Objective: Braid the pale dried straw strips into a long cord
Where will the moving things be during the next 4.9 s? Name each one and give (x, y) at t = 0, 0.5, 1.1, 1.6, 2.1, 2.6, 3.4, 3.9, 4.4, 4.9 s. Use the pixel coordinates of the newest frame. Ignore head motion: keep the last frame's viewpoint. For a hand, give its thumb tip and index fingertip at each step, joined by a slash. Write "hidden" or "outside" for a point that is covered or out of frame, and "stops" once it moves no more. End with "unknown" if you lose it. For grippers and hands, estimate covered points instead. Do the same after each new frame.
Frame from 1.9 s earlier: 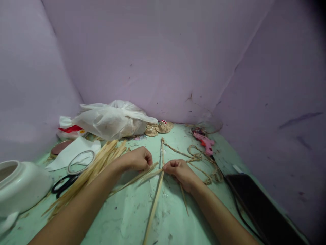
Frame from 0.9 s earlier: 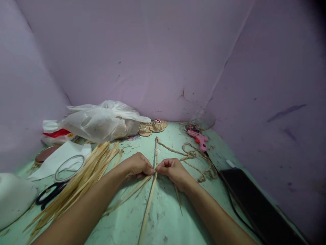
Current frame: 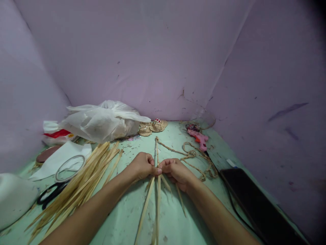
left hand: (160, 173)/(153, 167) (158, 175)/(157, 170) (161, 171)/(164, 173) (159, 170)/(155, 172) (158, 173)/(154, 173) (156, 173)/(153, 172) (155, 171)/(155, 173) (151, 176)/(150, 178) (161, 195)/(158, 196) (156, 178)/(154, 181)
right hand: (160, 171)/(160, 170) (157, 168)/(161, 172) (155, 166)/(160, 171) (157, 167)/(160, 172) (161, 173)/(160, 173) (165, 179)/(161, 181) (155, 169)/(155, 175) (158, 173)/(157, 177) (157, 171)/(158, 174) (156, 175)/(159, 180)

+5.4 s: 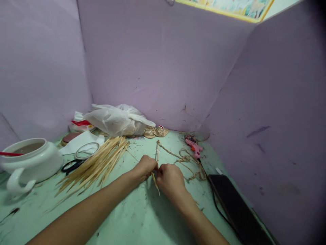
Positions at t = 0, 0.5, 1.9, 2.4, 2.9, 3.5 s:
right hand: (160, 173)/(160, 176) (159, 173)/(158, 178) (155, 168)/(154, 167) (153, 163)/(155, 167) (154, 163)/(156, 167) (159, 171)/(157, 172)

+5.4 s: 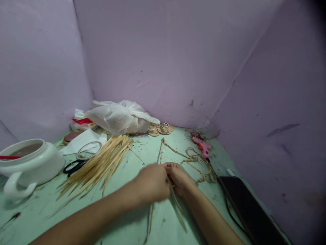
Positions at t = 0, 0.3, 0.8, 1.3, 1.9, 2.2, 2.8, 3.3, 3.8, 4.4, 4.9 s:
left hand: (163, 175)/(159, 177) (161, 168)/(163, 173) (157, 172)/(157, 172) (159, 173)/(159, 173) (159, 173)/(159, 177) (154, 174)/(153, 173) (159, 166)/(158, 170) (156, 172)/(156, 173) (160, 173)/(160, 174) (160, 173)/(158, 175) (158, 176)/(155, 177)
right hand: (162, 170)/(161, 171) (160, 166)/(163, 171) (166, 174)/(163, 174) (155, 186)/(154, 188) (160, 170)/(160, 175) (159, 172)/(159, 174) (159, 169)/(161, 173) (165, 175)/(162, 175) (157, 197)/(156, 190) (166, 167)/(163, 169) (159, 173)/(160, 177)

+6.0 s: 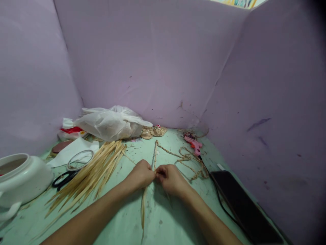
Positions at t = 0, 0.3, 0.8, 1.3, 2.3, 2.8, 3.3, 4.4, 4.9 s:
left hand: (153, 178)/(152, 180) (154, 178)/(153, 179) (155, 179)/(155, 179) (154, 179)/(151, 180) (154, 168)/(154, 174) (153, 180)/(152, 184) (155, 183)/(153, 183) (150, 182)/(148, 187) (154, 173)/(154, 176)
right hand: (158, 178)/(156, 180) (162, 181)/(161, 182) (152, 207)/(151, 207) (154, 176)/(151, 182) (156, 176)/(156, 180) (157, 182)/(156, 184) (152, 197)/(150, 196) (155, 180)/(154, 182) (154, 177)/(156, 181)

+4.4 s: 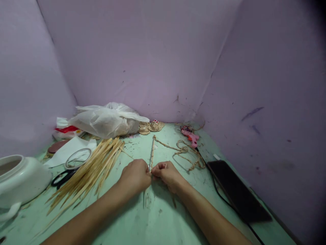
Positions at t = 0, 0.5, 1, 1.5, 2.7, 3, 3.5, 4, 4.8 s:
braided straw cord with loose ends: (151, 162) (152, 160) (153, 160) (154, 159) (153, 160) (153, 160) (153, 162) (154, 162) (146, 155)
left hand: (148, 175)/(147, 180) (152, 166)/(152, 169) (154, 169)/(155, 176) (156, 169)/(156, 176) (156, 175)/(155, 177) (154, 175)/(156, 175) (151, 176)/(150, 178) (151, 177)/(152, 178) (146, 160)/(139, 162)
right hand: (153, 173)/(153, 175) (152, 170)/(154, 174) (152, 172)/(153, 173) (154, 170)/(156, 175) (154, 172)/(155, 174) (152, 172)/(153, 174) (156, 175)/(154, 177) (155, 189)/(153, 188) (158, 185)/(166, 166)

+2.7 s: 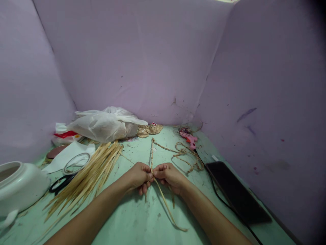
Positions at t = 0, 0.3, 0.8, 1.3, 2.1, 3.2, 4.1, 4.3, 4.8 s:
braided straw cord with loose ends: (151, 163) (151, 163) (151, 165) (152, 165) (143, 158) (151, 164) (149, 164) stops
left hand: (154, 178)/(154, 181) (152, 179)/(154, 178) (150, 179)/(149, 181) (150, 180)/(150, 181) (144, 163)/(137, 165) (149, 178)/(151, 182) (154, 188)/(152, 191) (145, 172)/(146, 175) (147, 181)/(146, 182)
right hand: (152, 175)/(154, 177) (150, 176)/(151, 177) (155, 178)/(152, 181) (154, 193)/(152, 192) (156, 188)/(164, 169) (152, 175)/(153, 180) (149, 177)/(150, 180) (148, 173)/(150, 180) (154, 180)/(151, 182)

